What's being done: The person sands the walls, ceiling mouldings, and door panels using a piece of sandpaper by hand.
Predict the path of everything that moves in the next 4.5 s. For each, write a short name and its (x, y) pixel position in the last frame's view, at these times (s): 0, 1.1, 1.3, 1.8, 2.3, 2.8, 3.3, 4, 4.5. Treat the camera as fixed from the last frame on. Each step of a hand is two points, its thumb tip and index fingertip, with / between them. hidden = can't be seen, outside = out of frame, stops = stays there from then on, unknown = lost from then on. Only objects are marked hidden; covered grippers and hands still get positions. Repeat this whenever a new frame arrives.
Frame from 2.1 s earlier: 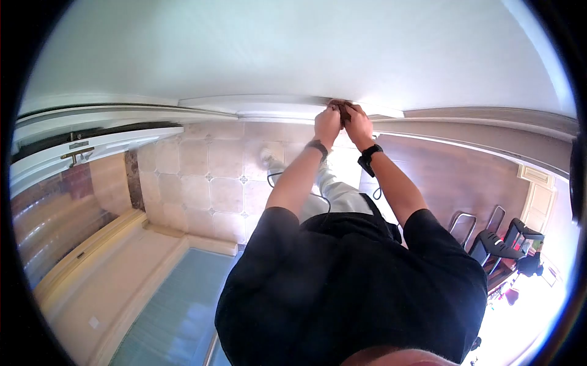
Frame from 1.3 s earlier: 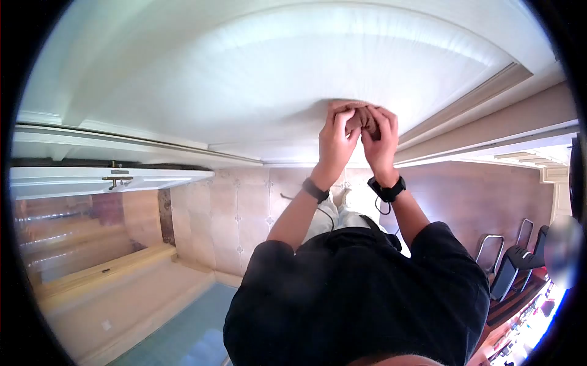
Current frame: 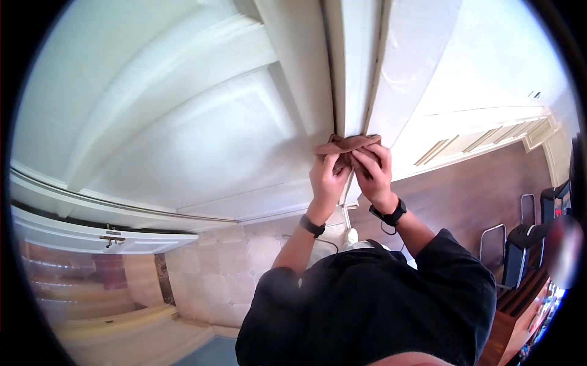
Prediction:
brown folded sanding cloth: (349, 149) (382, 140) (383, 144) (422, 118) (407, 134) (401, 128) (398, 141) (396, 132) (406, 128)
left hand: (347, 161)/(341, 147) (375, 153)/(377, 136) (379, 160)/(378, 139) (425, 121)/(428, 101) (411, 143)/(405, 130) (407, 136)/(408, 120) (405, 151)/(398, 139) (393, 142)/(390, 135) (405, 134)/(399, 127)
right hand: (354, 157)/(356, 151) (388, 149)/(395, 137) (389, 152)/(397, 138) (419, 106)/(424, 89) (402, 139)/(406, 115) (395, 129)/(393, 115) (400, 145)/(397, 135) (403, 134)/(400, 125) (412, 131)/(411, 124)

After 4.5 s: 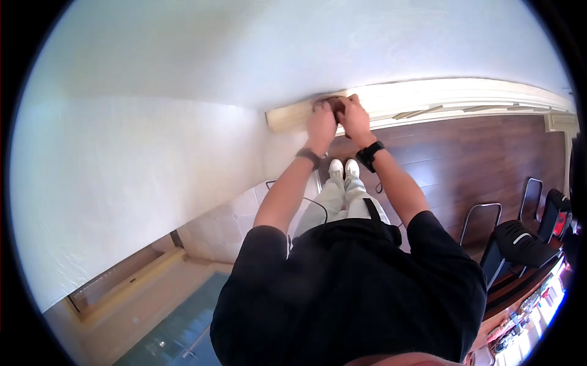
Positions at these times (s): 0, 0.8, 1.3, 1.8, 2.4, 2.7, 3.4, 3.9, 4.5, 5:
brown folded sanding cloth: (334, 106) (310, 114) (352, 106) (359, 91) (444, 86) (428, 87) (467, 30) (375, 40) outside (271, 42)
left hand: (333, 113)/(326, 103) (311, 123)/(306, 116) (349, 114)/(347, 108) (365, 103)/(358, 92) (442, 95)/(438, 84) (427, 99)/(421, 89) (461, 48)/(457, 23) (372, 56)/(354, 41) outside (284, 49)/(253, 42)
right hand: (339, 113)/(339, 102) (316, 118)/(313, 107) (360, 111)/(358, 100) (370, 100)/(364, 93) (453, 92)/(449, 84) (438, 93)/(434, 83) (473, 51)/(484, 26) (388, 54)/(387, 29) (417, 5)/outside (301, 50)/(278, 18)

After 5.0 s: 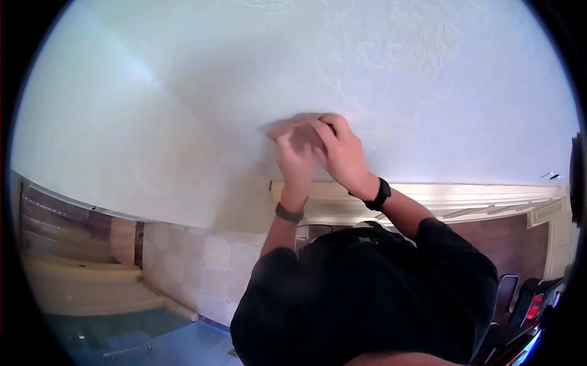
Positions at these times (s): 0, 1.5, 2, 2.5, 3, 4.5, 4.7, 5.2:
brown folded sanding cloth: (303, 133) (376, 140) (359, 183) (407, 189) (422, 188) (400, 188) (411, 191) (458, 191)
left hand: (307, 139)/(292, 128) (368, 145)/(367, 133) (357, 191)/(352, 182) (405, 195)/(402, 188) (420, 195)/(415, 190) (398, 195)/(393, 188) (405, 197)/(402, 189) (452, 194)/(451, 189)
right hand: (317, 144)/(312, 122) (381, 146)/(384, 129) (365, 189)/(363, 179) (411, 194)/(410, 187) (427, 193)/(427, 185) (405, 193)/(405, 187) (417, 195)/(415, 189) (461, 195)/(461, 186)

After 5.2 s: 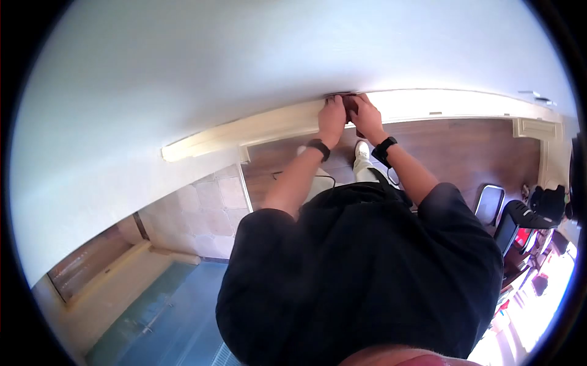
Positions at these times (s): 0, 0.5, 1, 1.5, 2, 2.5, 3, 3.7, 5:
brown folded sanding cloth: (348, 104) (402, 104) (362, 88) (440, 70) (377, 77) (492, 32) hidden hidden (346, 106)
left hand: (341, 109)/(337, 102) (396, 111)/(395, 100) (358, 97)/(349, 85) (433, 75)/(444, 62) (368, 83)/(365, 70) (468, 34)/(487, 9) unknown
right hand: (352, 110)/(351, 98) (405, 114)/(409, 102) (371, 96)/(376, 80) (434, 77)/(456, 64) (385, 86)/(394, 71) (490, 52)/(523, 34) unknown

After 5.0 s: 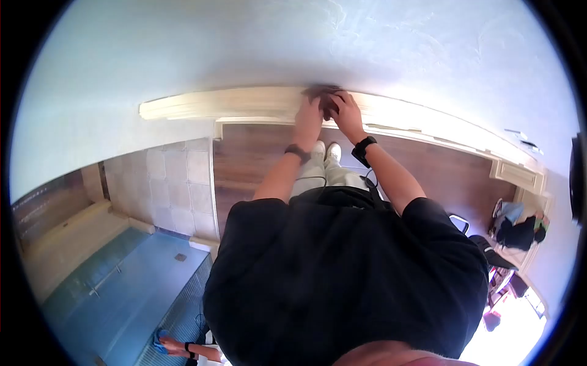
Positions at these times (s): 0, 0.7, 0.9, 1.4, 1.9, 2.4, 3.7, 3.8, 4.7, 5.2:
brown folded sanding cloth: (326, 99) (341, 104) (320, 102) (367, 105) (443, 124) (413, 116) (486, 141) (487, 141) (494, 148) (518, 151)
left hand: (320, 109)/(319, 98) (336, 110)/(336, 100) (317, 110)/(314, 99) (361, 113)/(359, 103) (437, 129)/(438, 121) (412, 127)/(410, 117) (482, 145)/(483, 140) (482, 145)/(483, 139) (489, 150)/(491, 144) (512, 154)/(517, 147)
right hand: (332, 110)/(330, 96) (347, 111)/(348, 100) (326, 110)/(326, 97) (374, 113)/(373, 103) (446, 132)/(447, 123) (416, 123)/(416, 117) (487, 147)/(488, 139) (488, 147)/(490, 140) (497, 155)/(498, 148) (517, 158)/(523, 152)

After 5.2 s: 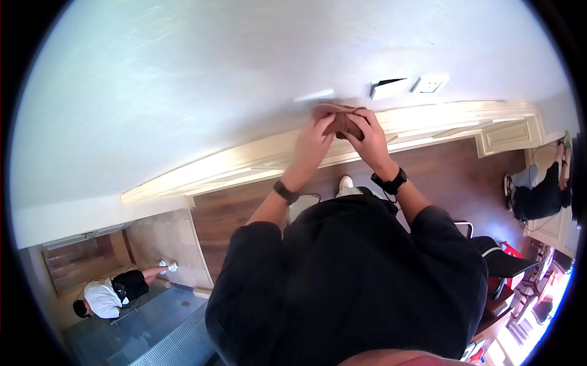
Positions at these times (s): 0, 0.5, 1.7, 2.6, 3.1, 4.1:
brown folded sanding cloth: (339, 121) (261, 92) (227, 55) (280, 76) (335, 67) (324, 129)
left hand: (331, 132)/(331, 116) (259, 102)/(248, 89) (225, 70)/(209, 50) (276, 86)/(267, 69) (332, 75)/(327, 58) (324, 138)/(317, 128)
right hand: (347, 131)/(348, 115) (274, 104)/(265, 83) (248, 69)/(241, 36) (294, 87)/(289, 64) (346, 76)/(346, 55) (329, 132)/(327, 122)

